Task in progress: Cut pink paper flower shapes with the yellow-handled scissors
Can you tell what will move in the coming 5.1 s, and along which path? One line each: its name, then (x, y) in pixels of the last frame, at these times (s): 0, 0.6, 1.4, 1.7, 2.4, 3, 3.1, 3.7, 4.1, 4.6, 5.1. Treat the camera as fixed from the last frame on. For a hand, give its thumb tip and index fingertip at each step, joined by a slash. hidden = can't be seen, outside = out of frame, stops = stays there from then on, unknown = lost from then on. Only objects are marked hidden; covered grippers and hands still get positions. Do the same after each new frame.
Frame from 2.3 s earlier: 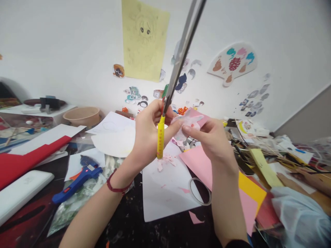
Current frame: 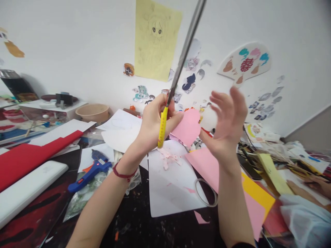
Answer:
yellow-and-red-handled scissors: (169, 102) (187, 110) (190, 107) (185, 108) (187, 111) (189, 112) (189, 112) (191, 111) (195, 124) (198, 125) (199, 126)
pink paper flower cutout: (187, 127) (191, 129) (252, 122) (229, 125) (219, 126) (221, 127) (220, 127) (252, 126) (267, 130) (268, 132) (273, 133)
left hand: (187, 115)/(171, 114) (196, 122)/(182, 121) (212, 121)/(193, 118) (213, 123)/(192, 123) (209, 124)/(189, 124) (204, 124)/(187, 125) (204, 125)/(187, 125) (198, 130)/(183, 111) (194, 139)/(181, 125) (203, 143)/(184, 127) (204, 143)/(184, 127)
right hand: (201, 123)/(231, 88) (183, 129)/(183, 130) (239, 117)/(243, 124) (216, 121)/(221, 127) (203, 124)/(208, 130) (202, 126)/(212, 135) (202, 126)/(212, 135) (230, 120)/(238, 129) (242, 128)/(247, 130) (230, 129)/(244, 129) (237, 127)/(245, 129)

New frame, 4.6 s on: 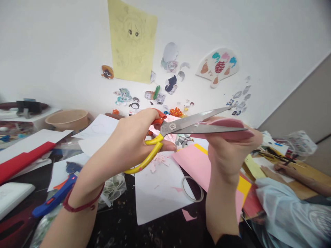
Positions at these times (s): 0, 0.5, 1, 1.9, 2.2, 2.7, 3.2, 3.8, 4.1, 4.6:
yellow-and-red-handled scissors: (172, 127) (172, 127) (171, 127) (175, 127) (177, 125) (178, 126) (176, 128) (166, 118) (173, 129) (175, 129)
pink paper flower cutout: (225, 129) (228, 130) (227, 130) (231, 130) (233, 130) stops
left hand: (177, 143)/(159, 129) (177, 144)/(158, 130) (177, 142)/(158, 130) (176, 139)/(160, 130) (177, 138)/(163, 128) (181, 137)/(162, 130) (182, 143)/(159, 133) (165, 139)/(158, 123) (168, 144)/(160, 132) (173, 144)/(160, 133)
right hand: (197, 128)/(206, 127) (202, 125)/(207, 127) (201, 125)/(206, 130) (204, 126)/(214, 126) (205, 123)/(221, 118) (209, 123)/(222, 119) (203, 130)/(217, 129) (210, 125)/(219, 129) (207, 129)/(214, 129) (207, 128)/(214, 128)

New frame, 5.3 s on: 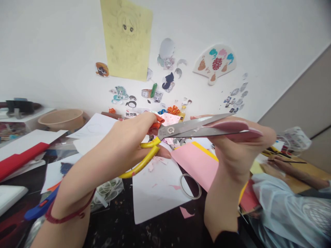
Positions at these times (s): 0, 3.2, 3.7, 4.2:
yellow-and-red-handled scissors: (170, 131) (171, 117) (161, 112) (169, 118)
pink paper flower cutout: (233, 130) (203, 129) (199, 128) (197, 129)
left hand: (151, 146)/(154, 133) (191, 134)/(164, 132) (184, 129)/(166, 128) (185, 131)/(161, 131)
right hand: (202, 129)/(212, 128) (180, 136)/(184, 141) (179, 131)/(185, 140) (178, 130)/(178, 136)

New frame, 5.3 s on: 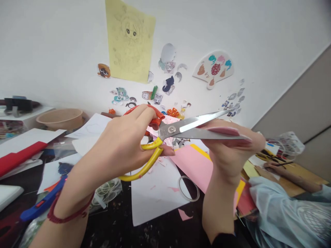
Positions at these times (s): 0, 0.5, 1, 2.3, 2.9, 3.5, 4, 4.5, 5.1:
yellow-and-red-handled scissors: (171, 130) (172, 132) (172, 133) (172, 133) (172, 132) (174, 129) (165, 112) (158, 112) (159, 111)
pink paper flower cutout: (223, 133) (227, 136) (227, 137) (226, 133) (225, 131) (225, 130) (210, 128) (191, 131) (189, 132)
left hand: (170, 148)/(153, 130) (171, 151)/(155, 133) (167, 151)/(154, 134) (157, 146)/(152, 138) (159, 146)/(153, 136) (162, 145)/(154, 136) (180, 124)/(166, 129) (180, 129)/(164, 127) (174, 128)/(163, 125)
right hand: (198, 129)/(201, 134) (198, 130)/(202, 141) (197, 133)/(202, 139) (195, 137)/(210, 131) (195, 135)/(210, 131) (199, 127)/(209, 127) (190, 126)/(200, 140) (175, 134)/(195, 147) (175, 134)/(192, 146)

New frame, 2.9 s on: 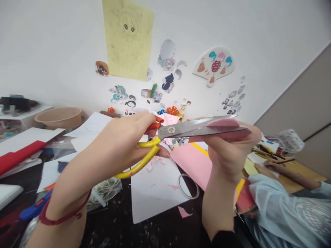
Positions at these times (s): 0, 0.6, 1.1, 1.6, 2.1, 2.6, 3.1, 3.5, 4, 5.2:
yellow-and-red-handled scissors: (171, 130) (173, 127) (163, 109) (156, 110) (157, 108) (168, 110) (167, 109) (162, 107) (158, 104) (170, 109)
pink paper flower cutout: (225, 129) (224, 127) (210, 125) (190, 129) (188, 130) (186, 131) (184, 130) (184, 132) (194, 129) (187, 133)
left hand: (158, 144)/(151, 134) (161, 143)/(152, 134) (179, 121)/(164, 127) (179, 127)/(163, 125) (172, 126)/(161, 123) (169, 131)/(162, 128) (167, 130)/(160, 126) (166, 128)/(158, 123) (170, 124)/(158, 123) (168, 129)/(162, 123)
right hand: (193, 133)/(210, 128) (198, 124)/(208, 125) (189, 124)/(199, 138) (174, 132)/(194, 146) (173, 132)/(191, 144) (172, 134)/(187, 148) (169, 130)/(178, 146) (169, 130)/(179, 146) (176, 129)/(192, 145) (172, 129)/(171, 133)

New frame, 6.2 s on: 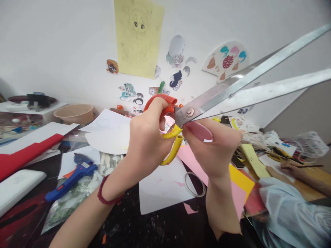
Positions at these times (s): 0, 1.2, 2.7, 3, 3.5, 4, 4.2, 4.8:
yellow-and-red-handled scissors: (189, 113) (167, 97) (194, 123) (197, 125) (201, 127) (202, 128) (198, 124) (166, 109)
pink paper flower cutout: (199, 132) (205, 125) (259, 127) (266, 129) (270, 129) (272, 129) (271, 126) (222, 125)
left hand: (177, 126)/(173, 119) (175, 116)/(164, 114) (197, 136)/(183, 125) (204, 137)/(183, 133) (209, 140)/(182, 136) (207, 140)/(186, 133) (206, 136)/(180, 133) (198, 125)/(175, 124)
right hand: (186, 123)/(185, 132) (185, 123)/(193, 137) (230, 119)/(236, 120) (235, 120)/(244, 116) (239, 122)/(249, 119) (243, 123)/(244, 119) (243, 119)/(245, 121) (200, 123)/(201, 130)

